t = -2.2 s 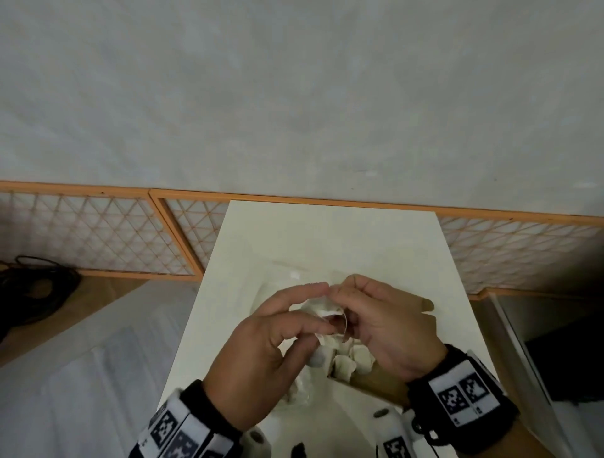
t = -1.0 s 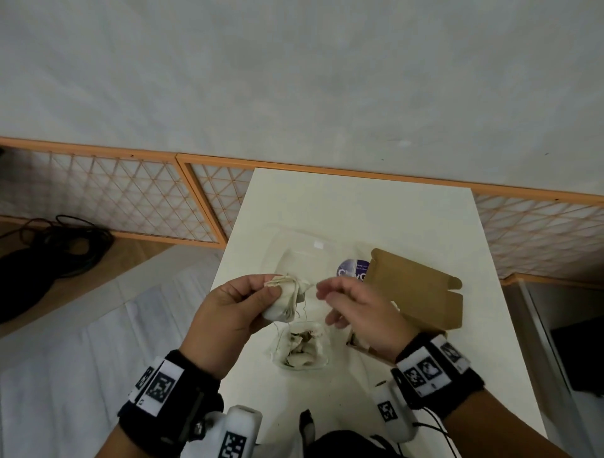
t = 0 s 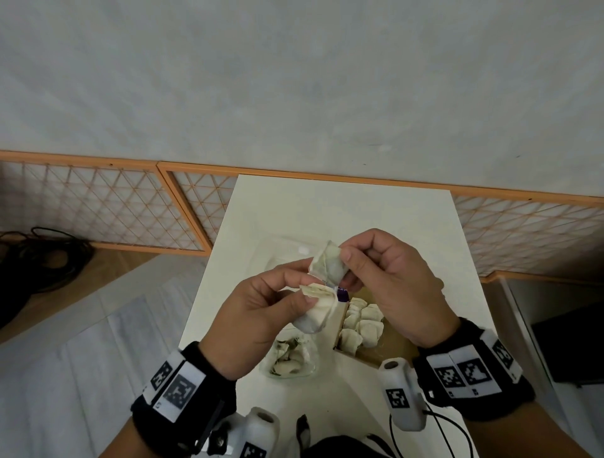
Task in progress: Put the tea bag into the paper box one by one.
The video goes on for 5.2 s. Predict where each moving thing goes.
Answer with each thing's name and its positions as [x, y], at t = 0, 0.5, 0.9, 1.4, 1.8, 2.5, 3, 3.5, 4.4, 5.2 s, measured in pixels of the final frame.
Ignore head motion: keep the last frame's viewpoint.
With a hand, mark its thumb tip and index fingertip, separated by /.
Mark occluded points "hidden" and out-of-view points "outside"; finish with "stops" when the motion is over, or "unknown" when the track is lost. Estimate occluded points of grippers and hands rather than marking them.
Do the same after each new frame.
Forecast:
stack of white tea bags: [315, 307] [331, 316] [316, 294] [311, 281] [331, 299] [354, 292] [405, 345] [371, 350] [375, 335] hidden
white tea bag: [327, 264] [348, 252] [346, 271] [358, 256] [340, 255] [356, 291] hidden hidden hidden hidden
brown cardboard box: [385, 335] [385, 335] [385, 335] [385, 335] [385, 335] [385, 335] [400, 307] [396, 309] [390, 306] [390, 306]
clear plastic bag of tea bags: [290, 357] [290, 357] [290, 357] [290, 357] [290, 357] [290, 357] [290, 357] [290, 357] [305, 343] [291, 353]
left hand: [315, 296]/[322, 294] [325, 304]/[336, 299] [310, 282]/[323, 276] [307, 271]/[316, 267] [329, 299]/[330, 289] [346, 291]/[350, 270] [349, 341]/[351, 335] [342, 352]/[345, 346] [297, 346]/[298, 349] [301, 330]/[296, 342]
right hand: [349, 253]/[345, 258] [361, 249]/[367, 251] [350, 267]/[340, 265] [375, 261]/[366, 257] [346, 252]/[351, 251] [353, 295]/[353, 296] [409, 342]/[410, 348] [376, 347]/[377, 350] [386, 332]/[389, 332] [317, 345]/[314, 321]

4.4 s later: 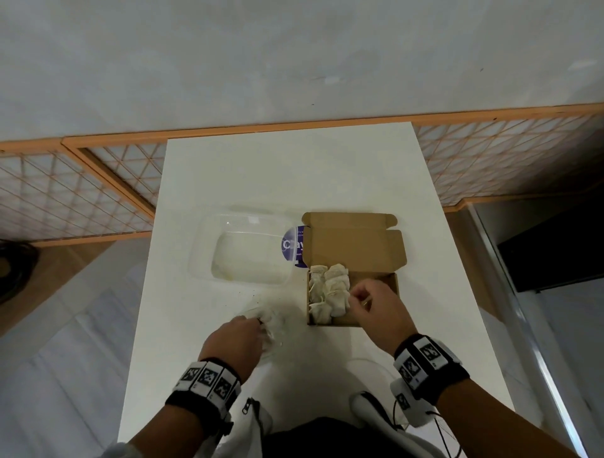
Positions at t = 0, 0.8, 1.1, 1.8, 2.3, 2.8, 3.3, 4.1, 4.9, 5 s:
white tea bag: hidden [249, 330] [232, 321] [242, 300] [267, 302] [269, 301] [247, 307] [194, 313] [208, 326] [213, 331]
clear plastic bag of tea bags: [264, 326] [216, 369] stops
left hand: [257, 329]/[260, 331] [247, 324]/[245, 337] [228, 309]/[232, 328] [232, 312]/[231, 298] [199, 264]/[202, 258] [218, 290]/[231, 307] [193, 282]/[183, 262] [182, 306]/[193, 314] [198, 320]/[206, 330] [208, 322]/[210, 332]
right hand: [349, 297]/[353, 296] [269, 334]/[264, 307] [248, 319]/[247, 321] [255, 301]/[258, 292] [264, 301]/[281, 311] [270, 302]/[287, 310] [252, 307]/[256, 316] [253, 331]/[253, 332] [252, 307]/[255, 312] [253, 300]/[257, 304]

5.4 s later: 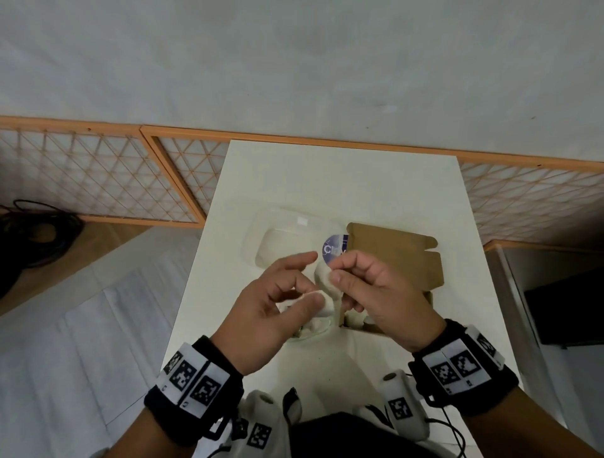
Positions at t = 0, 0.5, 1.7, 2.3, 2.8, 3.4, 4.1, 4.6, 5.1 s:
white tea bag: [320, 304] [328, 315] [317, 299] [267, 302] [255, 309] [267, 305] [259, 311] [307, 311] [336, 308]
white tea bag: [326, 278] [337, 293] hidden hidden hidden hidden hidden hidden hidden
white tea bag: hidden hidden hidden hidden hidden hidden [299, 304] [336, 264] [355, 255]
left hand: [317, 299]/[313, 307] [321, 304]/[322, 311] [318, 295]/[320, 294] [263, 285]/[262, 290] [250, 294]/[250, 299] [262, 290]/[263, 294] [255, 296]/[254, 302] [311, 311]/[312, 311] [337, 301]/[336, 304]
right hand: [335, 275]/[328, 276] [353, 263]/[324, 263] [321, 263]/[319, 269] [305, 302]/[308, 320] [294, 301]/[301, 314] [305, 302]/[307, 311] [304, 299]/[307, 307] [352, 256]/[346, 265] [372, 251]/[370, 260]

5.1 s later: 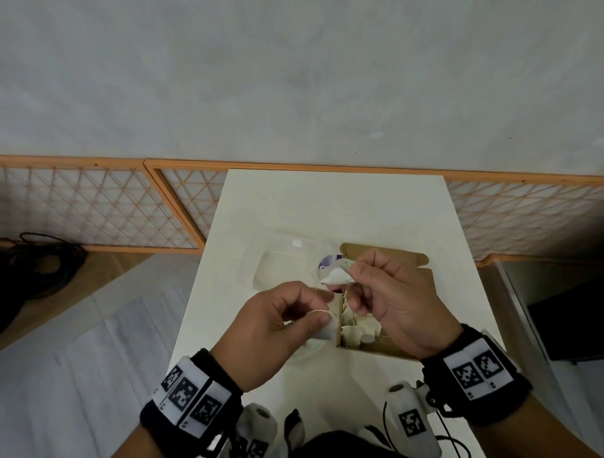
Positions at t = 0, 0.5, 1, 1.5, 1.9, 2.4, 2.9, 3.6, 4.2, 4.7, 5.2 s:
white tea bag: [322, 324] [336, 328] [330, 303] [320, 290] [322, 327] [289, 295] [253, 315] [252, 324] [319, 346] [349, 357] [353, 349]
white tea bag: [338, 273] [344, 270] [345, 294] [367, 283] [364, 267] [299, 276] hidden hidden hidden hidden hidden
white tea bag: hidden hidden hidden hidden hidden hidden hidden hidden [331, 310] [360, 328] [365, 320]
left hand: [323, 317]/[322, 320] [329, 321]/[335, 323] [326, 289]/[328, 288] [317, 279]/[318, 281] [323, 324]/[323, 320] [286, 277]/[283, 275] [250, 298]/[243, 299] [247, 309]/[253, 304] [326, 323]/[349, 291] [356, 334]/[359, 334] [358, 322]/[358, 327]
right hand: [354, 268]/[353, 277] [361, 268]/[355, 244] [351, 296]/[347, 296] [382, 288]/[373, 278] [365, 259]/[371, 257] [297, 278]/[305, 275] [298, 319]/[298, 335] [295, 318]/[299, 323] [340, 323]/[349, 323] [391, 304]/[396, 310] [380, 312]/[370, 299]

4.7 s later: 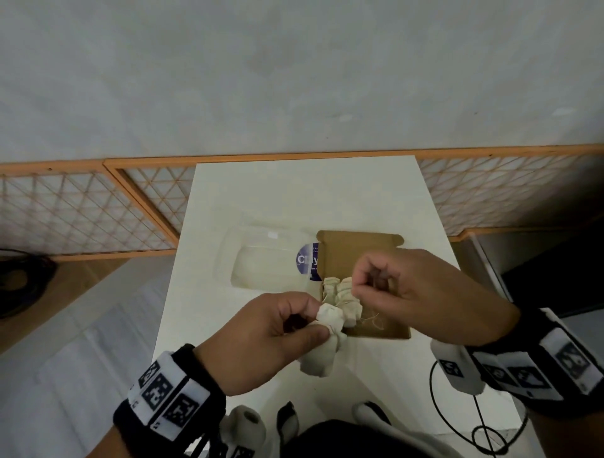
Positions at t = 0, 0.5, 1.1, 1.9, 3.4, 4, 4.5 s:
white tea bag: [320, 348] [324, 339] [351, 318] [378, 310] [347, 323] stops
brown cardboard box: [361, 274] [361, 274] [361, 274] [361, 274] [361, 274] [372, 277] [376, 281]
left hand: [326, 324]/[329, 323] [328, 312]/[328, 317] [357, 300]/[362, 279] [388, 292]/[389, 279] [332, 328]/[329, 330] stops
right hand: [358, 291]/[364, 296] [346, 300]/[336, 288] [366, 286]/[366, 300] [394, 285]/[396, 300] [352, 324]/[366, 328] [351, 319]/[354, 320] [342, 326]/[357, 321]

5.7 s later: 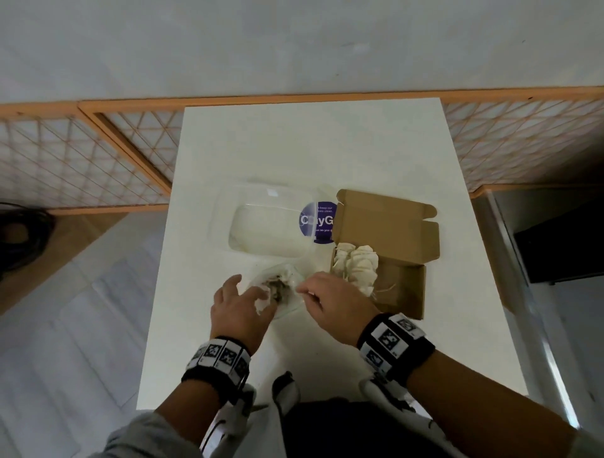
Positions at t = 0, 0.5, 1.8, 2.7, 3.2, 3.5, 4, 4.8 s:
white tea bag: hidden hidden [296, 296] [304, 260] [262, 287] [245, 309] [246, 306] [297, 318]
white tea bag: hidden hidden hidden hidden hidden hidden [291, 291] [321, 294]
clear plastic bag of tea bags: [278, 290] [277, 305] [287, 332] stops
left hand: [274, 308]/[266, 301] [269, 313]/[280, 286] [296, 303]/[295, 306] [278, 291]/[276, 267] [251, 281]/[254, 290] [230, 298]/[233, 309] [235, 294]/[241, 300] [293, 306]/[297, 316]
right hand: [304, 291]/[298, 292] [274, 316]/[277, 291] [312, 288]/[309, 290] [310, 263]/[307, 258] [302, 274]/[300, 278] [303, 310]/[291, 299] [300, 285]/[303, 290] [321, 281]/[325, 280]

